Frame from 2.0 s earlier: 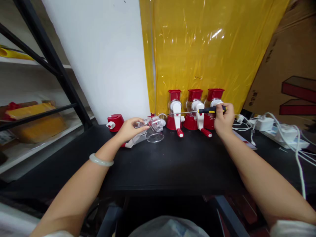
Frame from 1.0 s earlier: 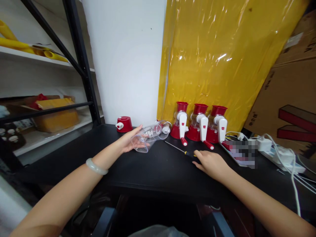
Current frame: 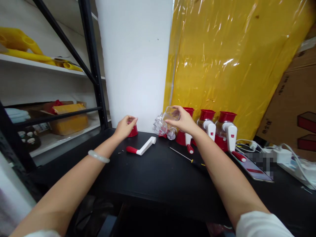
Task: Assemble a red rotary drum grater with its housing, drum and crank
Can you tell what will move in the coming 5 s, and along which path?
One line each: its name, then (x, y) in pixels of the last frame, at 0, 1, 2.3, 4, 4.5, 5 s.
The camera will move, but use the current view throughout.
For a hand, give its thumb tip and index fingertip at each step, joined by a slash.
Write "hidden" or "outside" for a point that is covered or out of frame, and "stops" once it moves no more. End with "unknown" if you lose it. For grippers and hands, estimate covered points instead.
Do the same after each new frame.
clear plastic grater housing: (165, 122) (180, 123) (172, 131) (171, 136) stops
red grater base with white knob: (132, 129) (152, 133) (165, 155) hidden (167, 156) (167, 155)
left hand: (138, 119)/(135, 120) (155, 135)/(153, 123) (167, 158)/(165, 137) unknown
right hand: (166, 122)/(171, 108) (191, 113)/(183, 102) (172, 125)/(169, 114) (161, 121)/(172, 116) (161, 120)/(173, 117) (165, 120)/(172, 116)

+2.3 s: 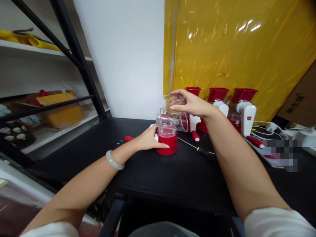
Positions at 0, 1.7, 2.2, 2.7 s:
right hand: (171, 109)/(168, 95) (156, 105)/(172, 98) (156, 104)/(173, 99) (161, 104)/(171, 97)

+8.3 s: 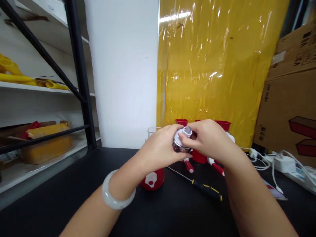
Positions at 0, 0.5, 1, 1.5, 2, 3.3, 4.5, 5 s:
clear plastic grater housing: (153, 134) (153, 134) (153, 134) (155, 147) stops
perforated metal grater drum: (183, 140) (173, 130) (186, 148) (172, 151) (167, 152) (161, 151) stops
left hand: (189, 155)/(188, 133) (176, 133)/(164, 127) (157, 127)/(156, 123) (159, 133)/(157, 126) (159, 133)/(158, 127) (158, 136)/(157, 128) stops
right hand: (180, 136)/(192, 142) (174, 146)/(171, 122) (190, 153)/(185, 143) (175, 158)/(172, 147) (170, 162)/(168, 139) (170, 162)/(162, 145) (171, 162)/(173, 146) (174, 147)/(171, 147)

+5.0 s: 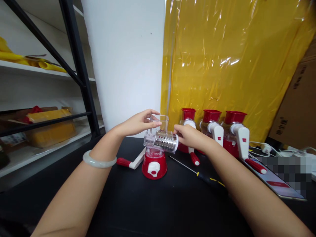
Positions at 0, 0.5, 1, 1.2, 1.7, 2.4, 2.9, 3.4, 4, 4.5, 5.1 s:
perforated metal grater drum: (165, 141) (165, 141) (164, 141) (163, 141) (162, 140) (159, 139) stops
white crank with red grip: (133, 163) (133, 163) (133, 163) (133, 163) (133, 163) (133, 163) (133, 163) (133, 163) (133, 163) (135, 163) (129, 144)
left hand: (162, 124)/(161, 116) (162, 124)/(161, 116) (162, 124)/(161, 116) (162, 124)/(161, 117) (162, 125)/(162, 116) (162, 124)/(162, 117) (161, 125)/(162, 117) (163, 124)/(162, 117) (138, 114)/(140, 112) (145, 157)/(146, 152) (132, 146)/(135, 139)
right hand: (178, 138)/(175, 137) (176, 137)/(174, 137) (176, 137)/(174, 137) (175, 138)/(174, 135) (174, 136)/(168, 129) (171, 134)/(171, 136) (171, 133)/(171, 135) (172, 132)/(171, 134) (172, 135)/(171, 135) (172, 135)/(170, 135) (171, 136)/(164, 135)

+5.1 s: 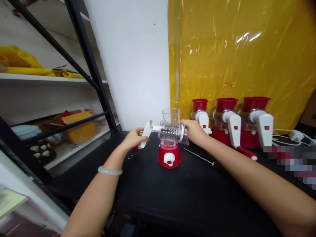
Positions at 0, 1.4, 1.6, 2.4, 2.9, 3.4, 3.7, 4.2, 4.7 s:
white crank with red grip: (144, 136) (149, 132) (149, 133) (153, 133) stops
left hand: (146, 139)/(148, 132) (152, 138)/(153, 131) (149, 139)/(152, 131) (152, 140)/(154, 133) (153, 139)/(155, 131) (153, 140)/(155, 132) (153, 140)/(154, 128) (154, 140)/(154, 121) (153, 140)/(155, 121)
right hand: (182, 127)/(175, 126) (182, 130)/(176, 127) (182, 129)/(176, 127) (180, 129)/(179, 129) (181, 128)/(179, 128) (181, 128)/(178, 127) (184, 128)/(176, 123) (180, 138)/(179, 127) (180, 135)/(181, 126)

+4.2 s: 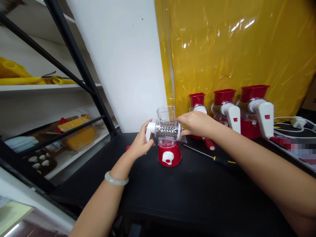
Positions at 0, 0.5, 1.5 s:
right hand: (179, 135)/(177, 124) (179, 132)/(178, 124) (168, 129)/(174, 114)

